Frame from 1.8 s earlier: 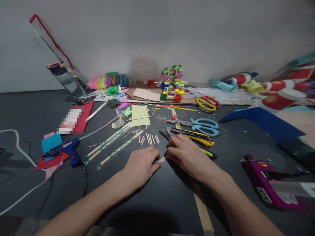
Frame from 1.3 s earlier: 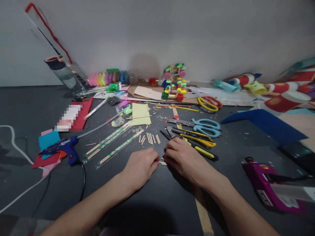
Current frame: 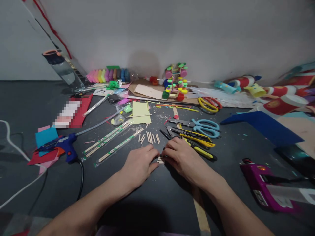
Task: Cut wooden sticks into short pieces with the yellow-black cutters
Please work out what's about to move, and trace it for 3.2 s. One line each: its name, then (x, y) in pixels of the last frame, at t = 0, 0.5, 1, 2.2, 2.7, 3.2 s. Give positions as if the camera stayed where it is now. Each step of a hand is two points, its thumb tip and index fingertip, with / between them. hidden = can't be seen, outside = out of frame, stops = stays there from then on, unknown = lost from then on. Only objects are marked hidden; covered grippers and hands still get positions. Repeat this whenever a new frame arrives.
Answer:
short wooden stick pieces: (160, 160) (160, 161) (160, 160) (157, 160) (155, 157) (154, 155)
left hand: (158, 163)/(157, 159) (159, 162)/(157, 161) (158, 162)/(156, 160) (156, 161)/(154, 162) (156, 157)/(154, 158) (153, 155)/(152, 155)
right hand: (164, 155)/(163, 159) (164, 159)/(167, 163) (163, 156)/(164, 161) (159, 156)/(163, 162) (167, 145)/(168, 150) (159, 146)/(161, 147)

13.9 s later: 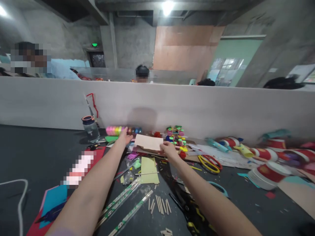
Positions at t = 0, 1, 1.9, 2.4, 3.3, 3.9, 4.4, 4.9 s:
short wooden stick pieces: (166, 232) (166, 232) (166, 232) (166, 232) (166, 232) (166, 232) (166, 232) (149, 204)
beige cardboard piece: (149, 142) (146, 148) stops
left hand: (130, 124)/(130, 125) (146, 140)/(144, 137) (154, 212)/(154, 217) (152, 211)/(154, 211) (155, 210)/(155, 213) (153, 214)/(155, 217) (149, 206)/(148, 212) (148, 208)/(147, 205)
right hand: (156, 140)/(157, 140) (188, 234)/(181, 223) (169, 222)/(171, 217) (157, 203)/(158, 195) (188, 217)/(189, 221) outside/(198, 233) (160, 207)/(164, 203) (158, 209)/(162, 202)

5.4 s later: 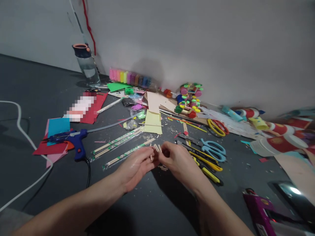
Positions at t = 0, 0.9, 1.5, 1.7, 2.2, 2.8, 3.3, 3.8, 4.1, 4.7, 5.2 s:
short wooden stick pieces: (157, 150) (137, 150) (141, 154) (141, 153) (144, 153) (143, 156) (145, 156) (145, 155) (145, 156) (147, 160) (145, 158)
left hand: (155, 149)/(158, 149) (139, 139)/(142, 139) (145, 142)/(146, 143) (144, 142)/(146, 143) (143, 141)/(151, 142) (146, 146)/(149, 145) (148, 146)/(151, 147) (145, 145)/(151, 146) (147, 146)/(151, 147) (149, 146)/(155, 149) (147, 148)/(150, 147)
right hand: (156, 151)/(160, 155) (153, 153)/(154, 148) (157, 156)/(158, 150) (156, 157)/(157, 151) (144, 150)/(149, 150) (166, 156)/(169, 151) (153, 155)/(159, 154) (161, 172)/(163, 168) (158, 173)/(162, 169) (155, 152)/(154, 153) (155, 165)/(161, 166)

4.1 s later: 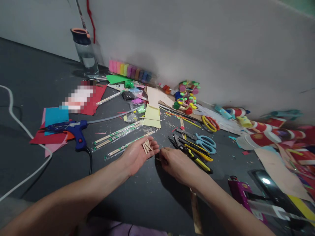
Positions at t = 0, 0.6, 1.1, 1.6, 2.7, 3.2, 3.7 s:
short wooden stick pieces: (147, 146) (149, 150) (146, 149) (148, 150) (140, 142) (139, 145) (139, 140)
beige cardboard piece: (153, 97) (153, 97) (153, 97) (153, 97) (158, 145) (157, 157) (154, 142)
left hand: (148, 138)/(152, 138) (150, 138)/(157, 140) (148, 139)/(152, 138) (150, 139)/(155, 139) (143, 131)/(146, 134) (141, 131)/(143, 134) (142, 128)/(147, 126)
right hand: (158, 163)/(160, 159) (157, 143)/(155, 144) (155, 156)/(160, 157) (156, 138)/(159, 140) (177, 166)/(166, 163) (168, 159)/(166, 165) (145, 142)/(144, 142)

